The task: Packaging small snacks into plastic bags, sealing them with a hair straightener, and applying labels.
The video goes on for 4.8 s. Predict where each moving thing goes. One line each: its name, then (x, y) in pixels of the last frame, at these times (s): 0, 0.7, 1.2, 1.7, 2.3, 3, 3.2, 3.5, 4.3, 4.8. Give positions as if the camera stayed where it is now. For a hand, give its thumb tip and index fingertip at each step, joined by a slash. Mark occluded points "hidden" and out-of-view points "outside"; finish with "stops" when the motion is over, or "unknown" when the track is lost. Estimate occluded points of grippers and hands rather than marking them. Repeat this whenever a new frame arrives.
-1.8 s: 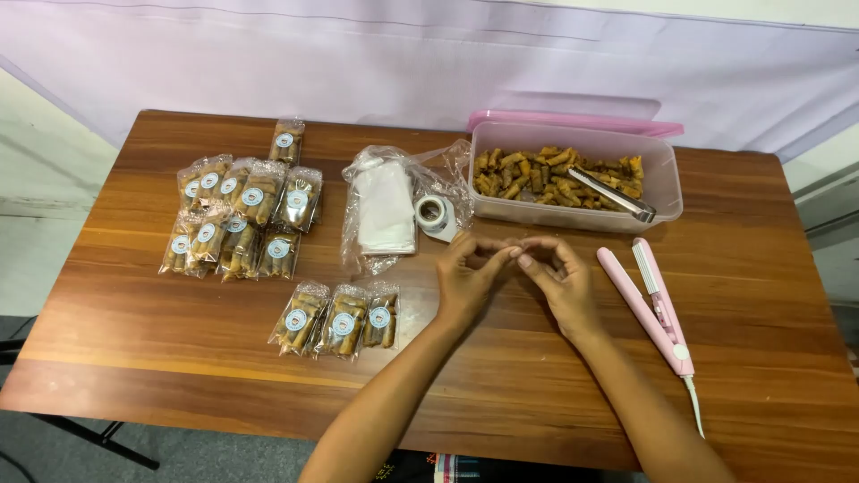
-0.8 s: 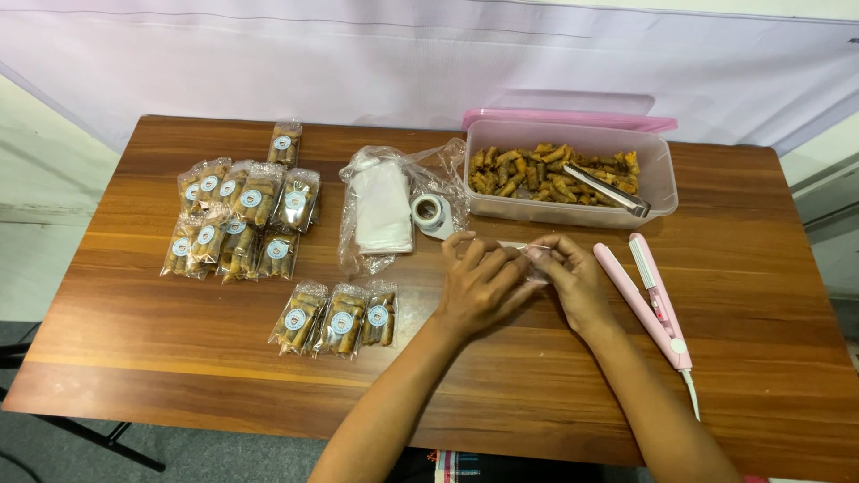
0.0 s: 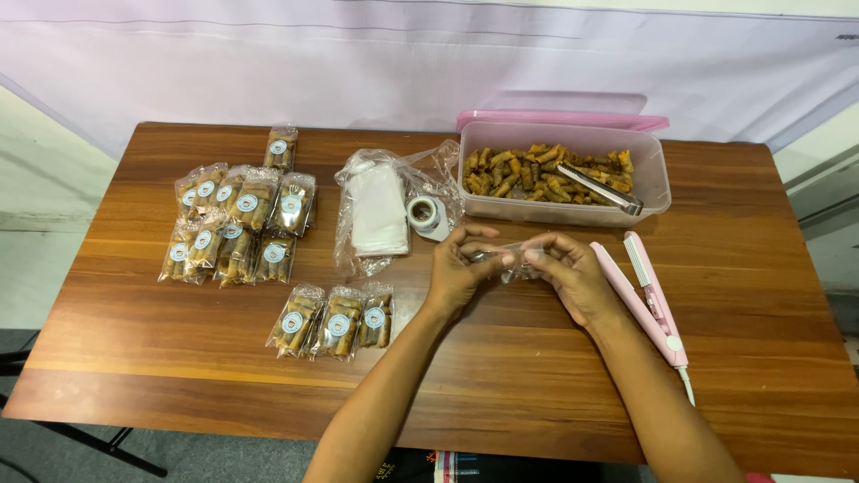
small clear plastic bag: (507, 259) (508, 267) (514, 270) (520, 266) (519, 262) (528, 269) (531, 267) (529, 270) (530, 267) (533, 276)
left hand: (513, 258)/(494, 231) (523, 261)/(507, 237) (524, 265)/(519, 253) (530, 273)/(526, 263) (526, 267)/(523, 254) (533, 276)/(526, 248) (532, 274)/(526, 247) (536, 278)/(533, 253) stops
right hand: (528, 254)/(526, 241) (516, 271)/(518, 259) (517, 272)/(523, 259) (524, 269)/(529, 262) (524, 266)/(529, 252) (528, 261)/(533, 240) (531, 260)/(536, 238) (528, 269)/(533, 237) (528, 264)/(532, 254) (530, 276)/(533, 258)

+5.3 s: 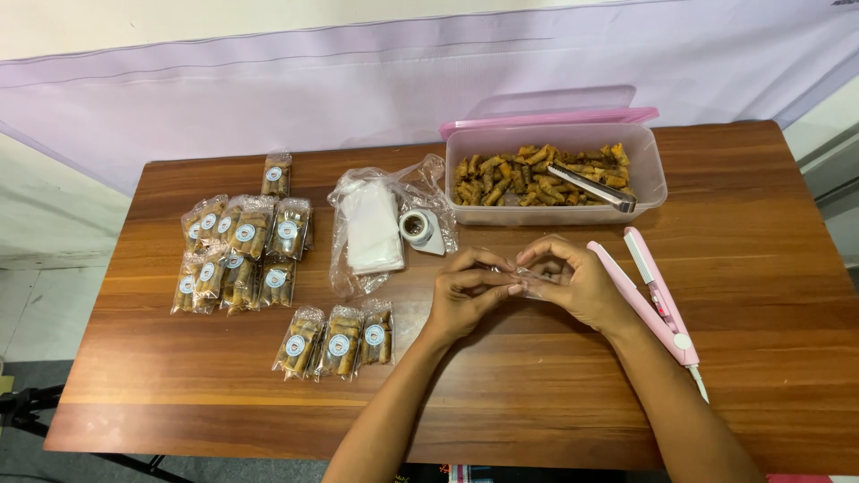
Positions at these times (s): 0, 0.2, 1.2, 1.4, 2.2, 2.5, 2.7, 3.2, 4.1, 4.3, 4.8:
small clear plastic bag: (521, 280) (526, 278) (506, 248) (518, 237) (507, 231) (507, 230) (507, 231) (508, 230) stops
metal tongs: (592, 186) (592, 186) (592, 186) (592, 186) (598, 167) (626, 170) (599, 183) (634, 176) (625, 180) stops
left hand: (523, 289)/(518, 279) (521, 286)/(518, 276) (505, 254)/(497, 244) (514, 243)/(509, 236) (507, 235)/(500, 229) stops
right hand: (520, 287)/(522, 258) (523, 283)/(530, 256) (598, 219)/(623, 194) (600, 216)/(642, 189) (597, 180)/(610, 166) (616, 181)/(631, 171) (596, 193)/(606, 183) (641, 183)/(657, 179) (626, 189)/(639, 179) (619, 190)/(630, 175) (616, 190)/(623, 177)

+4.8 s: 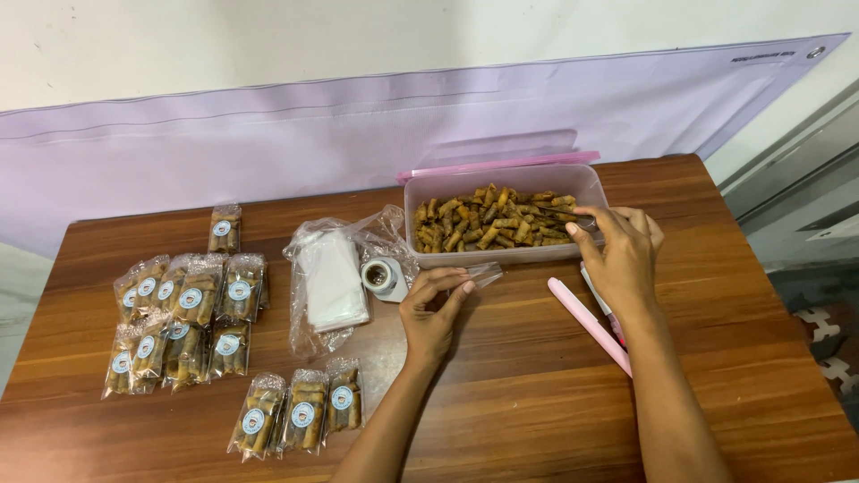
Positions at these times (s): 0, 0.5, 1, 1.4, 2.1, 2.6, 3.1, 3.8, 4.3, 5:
small clear plastic bag: (479, 276) (477, 276) (470, 274) (468, 280) (459, 288) (463, 290) (465, 289) (475, 289) (469, 281) (459, 273)
metal tongs: (574, 213) (598, 215) (588, 248) (544, 264) (514, 278) (514, 281) (524, 277) (523, 271) (560, 253) (542, 223)
small fried snack roll: (533, 209) (535, 208) (510, 258) (478, 279) (455, 297) (456, 303) (459, 300) (455, 296) (450, 292) (437, 286)
left hand: (474, 281)/(467, 277) (471, 282)/(463, 275) (462, 287)/(457, 278) (475, 288)/(461, 272) (453, 289)/(415, 251) (443, 281)/(430, 253) (454, 284)/(434, 250) (482, 295)/(468, 277) (471, 288)/(458, 274) (454, 278)/(445, 272)
right hand: (571, 229)/(576, 216) (610, 221)/(616, 211) (614, 249)/(611, 239) (569, 271)/(568, 254) (540, 274)/(538, 255) (544, 271)/(539, 256) (555, 268)/(550, 253) (549, 264)/(545, 247) (587, 244)/(586, 231) (548, 235)/(550, 219)

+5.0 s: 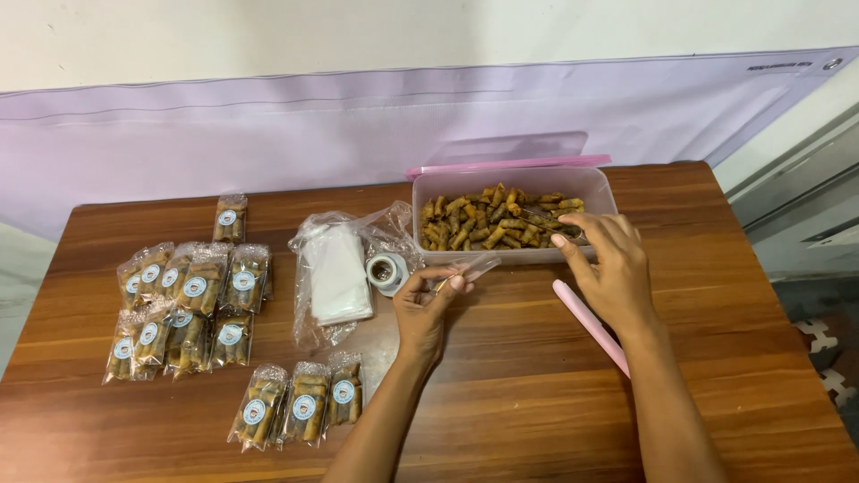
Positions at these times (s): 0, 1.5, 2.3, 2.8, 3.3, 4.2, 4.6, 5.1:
metal tongs: (553, 225) (526, 256) (525, 271) (512, 272) (526, 268) (508, 273) (523, 268) (505, 274)
small fried snack roll: hidden (461, 256) (457, 276) (455, 273) (455, 271) (436, 281) (434, 280) hidden
left hand: (462, 277)/(453, 270) (456, 278)/(444, 271) (442, 276)/(433, 263) (444, 274)/(432, 257) (448, 277)/(433, 262) (452, 278)/(409, 240) (452, 277)/(424, 243) (453, 274)/(443, 266)
right hand: (559, 237)/(561, 221) (557, 263)/(558, 248) (547, 273)/(551, 259) (535, 276)/(538, 260) (548, 271)/(551, 257) (534, 273)/(532, 263) (551, 267)/(549, 254) (534, 280)/(534, 258)

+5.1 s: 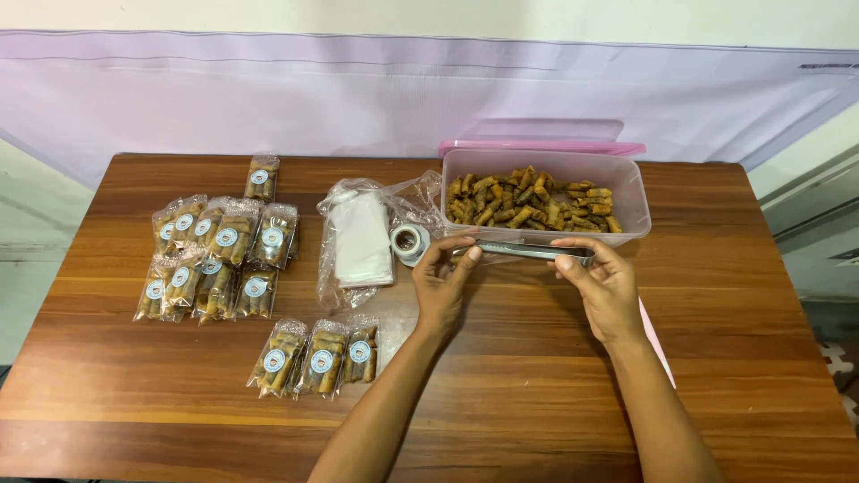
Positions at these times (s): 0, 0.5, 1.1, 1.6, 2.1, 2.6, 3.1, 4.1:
small clear plastic bag: (485, 252) (488, 251) (480, 243) (480, 243) (481, 244) (481, 243) (477, 241) (469, 240)
metal tongs: (530, 251) (547, 246) (598, 196) (581, 206) (588, 204) (565, 205) (591, 221) (549, 231)
small fried snack roll: hidden hidden hidden hidden hidden hidden (530, 212) (488, 214)
left hand: (479, 246)/(470, 238) (477, 244)/(469, 239) (463, 241)/(458, 238) (464, 241)/(459, 238) (465, 241)/(460, 238) (465, 241)/(461, 238) (464, 245)/(457, 238) (454, 241)/(452, 234)
right hand: (560, 258)/(561, 238) (573, 253)/(580, 236) (610, 205)/(620, 194) (588, 218)/(596, 207) (595, 217)/(601, 208) (565, 218)/(569, 205) (620, 225)/(619, 213) (576, 237)/(574, 223)

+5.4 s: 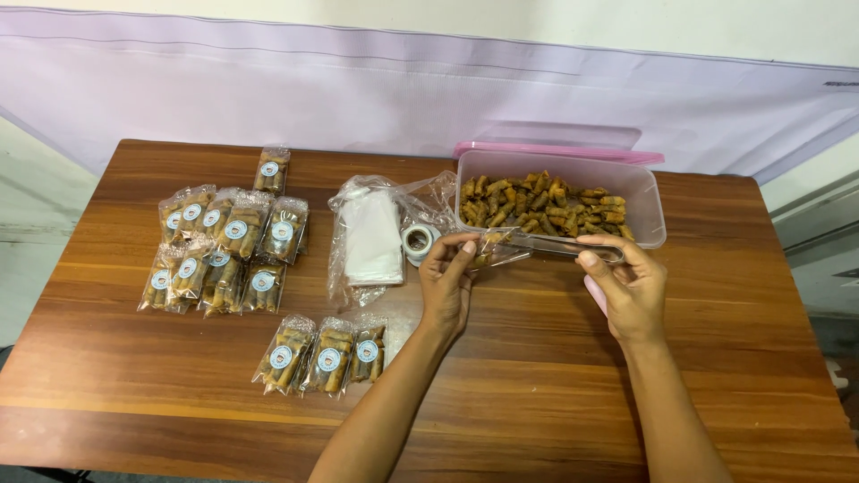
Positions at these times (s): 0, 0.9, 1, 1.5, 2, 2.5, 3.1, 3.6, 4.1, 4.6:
small clear plastic bag: (491, 248) (486, 245) (485, 244) (487, 246) (497, 250) (499, 253) (499, 249) (507, 252) (481, 241) (477, 238)
metal tongs: (562, 247) (560, 247) (560, 246) (556, 247) (555, 253) (564, 248) (570, 244) (579, 240) (575, 231) (573, 213)
small fried snack roll: (494, 237) (491, 238) (491, 236) (488, 238) (487, 249) (480, 248) (484, 255) (496, 258) (473, 252) (469, 250)
left hand: (471, 243)/(470, 234) (473, 243)/(442, 216) (471, 242)/(440, 217) (474, 244)/(468, 241) (494, 252)/(479, 239) (490, 250)/(479, 237) (485, 247)/(467, 219) (492, 247)/(488, 231) (461, 241)/(454, 225) (458, 239)/(451, 223)
right hand: (580, 254)/(586, 239) (577, 258)/(582, 247) (576, 257)/(581, 245) (574, 259)/(578, 246) (576, 263)/(582, 245) (585, 255)/(588, 240) (596, 249)/(597, 236) (608, 245)/(607, 230) (594, 232)/(598, 224) (579, 219)/(587, 213)

